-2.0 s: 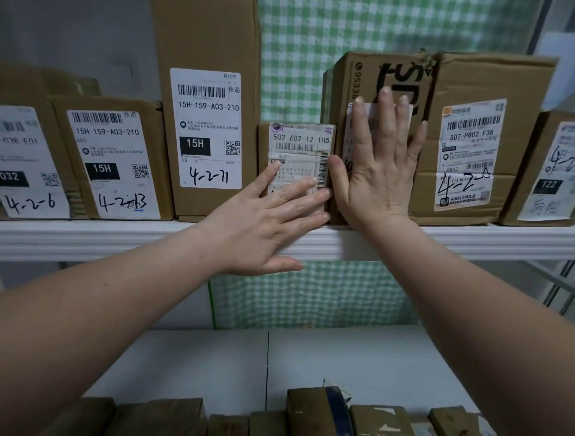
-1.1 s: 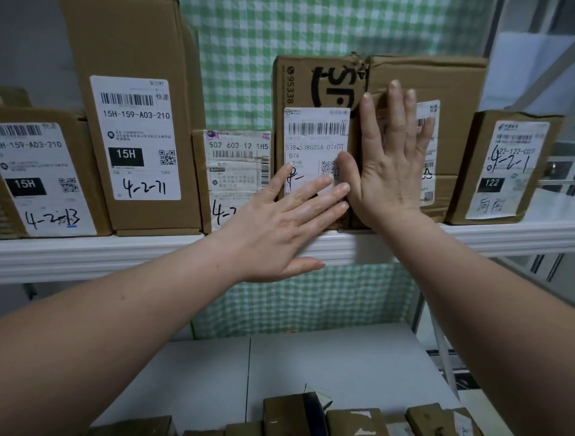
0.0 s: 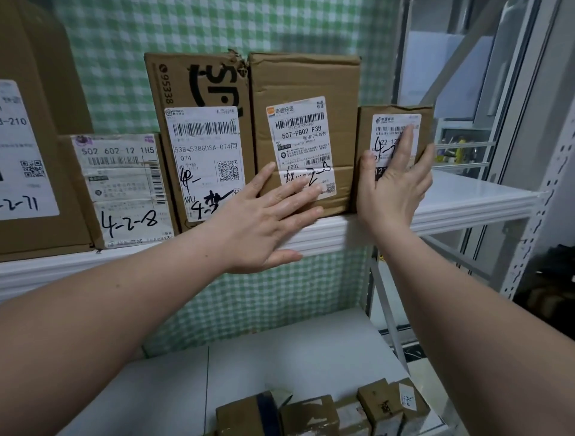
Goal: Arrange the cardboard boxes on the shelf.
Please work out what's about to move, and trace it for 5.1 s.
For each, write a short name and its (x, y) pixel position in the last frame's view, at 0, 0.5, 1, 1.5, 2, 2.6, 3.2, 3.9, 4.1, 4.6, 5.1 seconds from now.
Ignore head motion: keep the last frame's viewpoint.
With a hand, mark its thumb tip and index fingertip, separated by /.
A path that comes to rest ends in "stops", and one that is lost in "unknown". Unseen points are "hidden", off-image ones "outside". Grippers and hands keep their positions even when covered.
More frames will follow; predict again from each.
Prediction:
creased cardboard box labeled 507-P802 F38: (304, 137) (302, 153) hidden hidden hidden hidden hidden hidden hidden hidden hidden
left hand: (302, 249)/(316, 201) (355, 326)/(374, 282) outside outside outside outside outside outside outside outside outside
right hand: (370, 151)/(412, 125) (401, 227)/(435, 204) (439, 425)/(456, 414) outside/(415, 430) outside/(409, 433) outside outside outside outside outside outside

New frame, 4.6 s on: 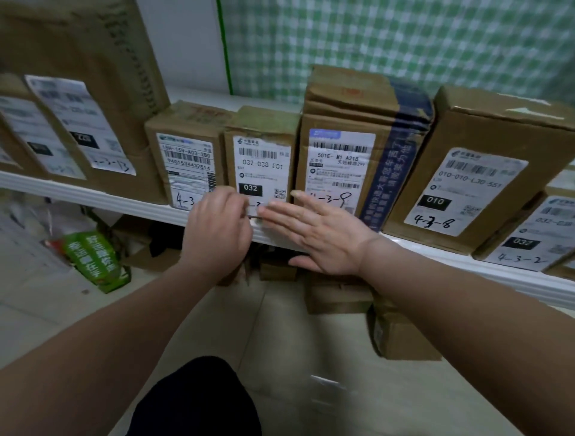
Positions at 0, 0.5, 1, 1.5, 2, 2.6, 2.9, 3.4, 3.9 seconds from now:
left hand: (241, 219)/(241, 210) (206, 214)/(212, 207) (150, 198)/(98, 171) (146, 198)/(100, 170) (105, 195)/(74, 174) (106, 200)/(77, 172) (57, 185)/(15, 164) (44, 188)/(17, 165) (48, 189)/(1, 155)
right hand: (286, 254)/(266, 207) (255, 245)/(238, 199) (186, 237)/(170, 191) (176, 235)/(171, 193) (119, 234)/(87, 185) (120, 227)/(90, 181) (84, 224)/(49, 178) (66, 211)/(31, 169) (69, 216)/(40, 174)

